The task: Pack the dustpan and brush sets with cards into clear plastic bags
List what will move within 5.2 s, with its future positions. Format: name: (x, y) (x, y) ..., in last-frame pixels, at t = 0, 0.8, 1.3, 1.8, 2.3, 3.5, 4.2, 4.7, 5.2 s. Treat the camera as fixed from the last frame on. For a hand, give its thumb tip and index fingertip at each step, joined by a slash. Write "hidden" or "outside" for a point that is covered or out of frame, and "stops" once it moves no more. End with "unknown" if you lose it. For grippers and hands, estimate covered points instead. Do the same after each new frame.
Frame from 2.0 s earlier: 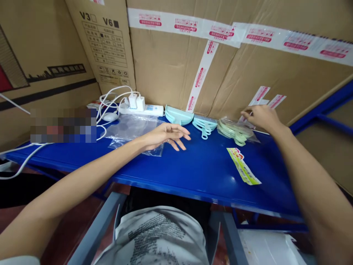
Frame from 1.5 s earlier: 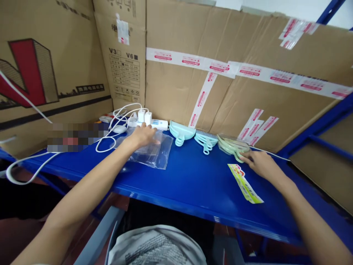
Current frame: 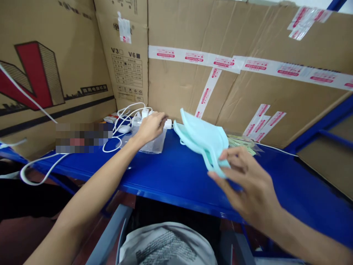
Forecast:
light blue dustpan: (193, 143) (185, 173) (181, 166) stops
light blue dustpan: (206, 138) (215, 166) (223, 171) (221, 172) (224, 175) (226, 172) stops
light blue hand brush: hidden hidden hidden hidden hidden hidden (204, 129) (177, 163) (177, 162)
light blue hand brush: (211, 138) (211, 138) (211, 138) (211, 138) (211, 138) (208, 139) (219, 130) (188, 158) (223, 171)
left hand: (164, 120)/(168, 119) (180, 139)/(183, 141) (182, 159)/(187, 154) (183, 157)/(188, 156) (184, 158)/(188, 157) (180, 139)/(182, 139) (156, 152)/(160, 146) (150, 255)/(173, 245) unknown
right hand: (213, 168)/(214, 175) (223, 202)/(226, 209) (218, 203)/(220, 197) (215, 165)/(213, 159) (218, 168)/(211, 159) (209, 148)/(211, 145) (217, 145)/(214, 148) (187, 179)/(186, 181) (239, 204)/(230, 190)

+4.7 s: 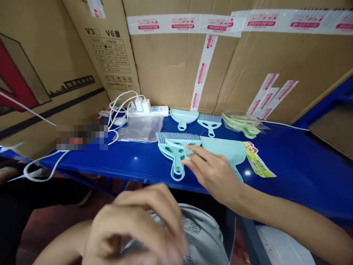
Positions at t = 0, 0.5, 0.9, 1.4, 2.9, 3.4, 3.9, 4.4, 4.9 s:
light blue hand brush: (184, 144) (223, 153) (224, 153) (224, 152) (223, 155) stops
yellow-green product card: (258, 160) (258, 160) (258, 160) (258, 160) hidden (261, 156) (289, 164) (266, 155) (275, 162)
right hand: (183, 164)/(183, 166) (240, 184)/(230, 171) (246, 171)/(234, 160) (237, 169)/(221, 160) unknown

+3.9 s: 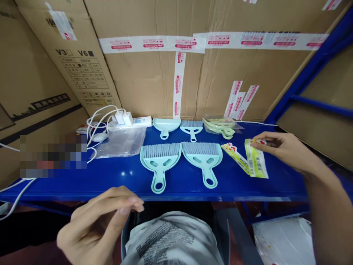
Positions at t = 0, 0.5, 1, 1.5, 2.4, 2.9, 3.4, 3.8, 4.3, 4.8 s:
yellow-green product card: hidden hidden (237, 153) (226, 142) (164, 149) (162, 150) stops
yellow-green product card: (256, 158) (241, 153) (248, 158) (238, 144) (200, 147) (199, 146) (199, 147) (198, 147) (202, 149) (202, 149)
right hand: (247, 143)/(247, 145) (228, 152)/(229, 144) (236, 143)/(232, 143) (232, 129)/(231, 129) (202, 142)/(204, 140) (206, 151)/(196, 142) (208, 152)/(195, 143) (207, 152)/(195, 144) (201, 135)/(196, 133) (198, 133)/(196, 133)

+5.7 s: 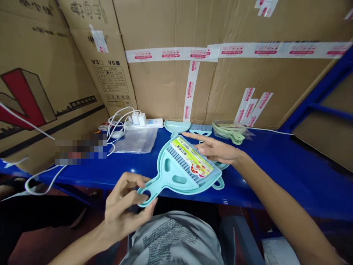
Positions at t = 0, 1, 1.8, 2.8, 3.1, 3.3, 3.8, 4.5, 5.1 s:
light blue dustpan: (183, 169) (212, 116) (192, 139) (199, 124) (193, 131) (194, 129) (193, 131) (197, 136) (191, 130)
light blue hand brush: (178, 171) (208, 114) (188, 139) (195, 124) (189, 130) (190, 128) (189, 131) (193, 135) (187, 129)
yellow-green product card: (192, 157) (221, 117) (198, 139) (208, 127) (202, 132) (203, 131) (201, 132) (201, 136) (198, 130)
clear plastic bag: (135, 141) (141, 139) (149, 143) (180, 128) (176, 128) (176, 129) (176, 133) (182, 138) (197, 132)
left hand: (151, 193)/(146, 202) (145, 141)/(139, 136) (145, 133)/(145, 128) (174, 129)/(177, 116) (169, 131)/(173, 115) (174, 133)/(174, 123) (171, 129)/(175, 127) (174, 133)/(180, 129) (169, 127)/(173, 126)
right hand: (199, 150)/(183, 134) (221, 125)/(226, 103) (198, 147)/(199, 124) (207, 139)/(215, 106) (202, 144)/(206, 112) (200, 141)/(208, 111) (198, 140)/(204, 116) (203, 133)/(205, 126) (214, 127)/(212, 123)

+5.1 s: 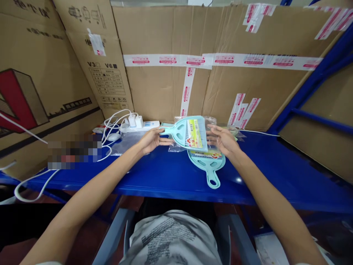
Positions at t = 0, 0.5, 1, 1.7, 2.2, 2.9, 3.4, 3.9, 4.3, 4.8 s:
light blue dustpan: (188, 133) (186, 139) (207, 135) (225, 131) (231, 132) stops
light blue dustpan: (207, 161) (207, 161) (207, 161) (207, 161) (207, 161) (186, 170) (192, 165) (204, 137) (199, 150) (195, 147)
light blue hand brush: (184, 132) (185, 136) (205, 134) (227, 131) stops
light blue hand brush: (207, 162) (207, 162) (207, 162) (207, 162) (207, 162) (185, 173) (187, 168) (199, 136) (194, 150) (191, 146)
yellow-green product card: (206, 155) (206, 155) (206, 155) (206, 155) (206, 155) (189, 162) (197, 160) (209, 136) (203, 149) (203, 147)
clear plastic bag: (193, 135) (192, 140) (211, 135) (227, 130) (234, 131) stops
clear plastic bag: (127, 143) (127, 143) (127, 143) (127, 143) (127, 143) (127, 143) (127, 143) (141, 149) (146, 152) (144, 149)
left hand: (167, 130)/(170, 129) (170, 131)/(173, 129) (165, 126)/(169, 127) (171, 132)/(171, 134) (171, 134)/(171, 135) (176, 189)/(172, 172) (169, 176)/(166, 158) (152, 152)/(149, 153) (161, 155)/(160, 160) (181, 150)/(178, 137)
right hand: (209, 130)/(207, 126) (199, 135)/(202, 131) unknown

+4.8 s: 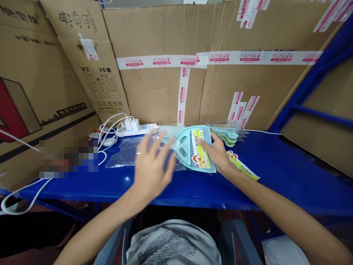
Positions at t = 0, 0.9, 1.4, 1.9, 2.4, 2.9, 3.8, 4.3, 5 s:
light blue dustpan: (192, 149) (194, 142) (191, 138) (189, 141) (192, 149) (191, 148) (190, 141) (188, 142) (187, 143)
light blue hand brush: (188, 148) (190, 142) (186, 138) (185, 141) (188, 148) (187, 148) (185, 142) stops
yellow-green product card: (201, 149) (203, 143) (198, 138) (196, 138) (198, 148) (195, 146) (194, 141) stops
clear plastic bag: (135, 154) (176, 144) (170, 141) (175, 143) (179, 155) (179, 154) (193, 143) (193, 143) (191, 145)
left hand: (175, 153)/(172, 140) (170, 139)/(173, 134) (170, 146)/(169, 135) (168, 140)/(171, 137) (170, 142)/(175, 140) (168, 140)/(175, 140) (166, 136)/(171, 138) stops
right hand: (196, 139)/(202, 135) (202, 134)/(203, 133) (197, 147)/(197, 126) (195, 147)/(193, 128) (195, 164)/(196, 129) (195, 159)/(195, 131) (207, 133)/(208, 129) (203, 137)/(202, 136) (197, 148)/(197, 138)

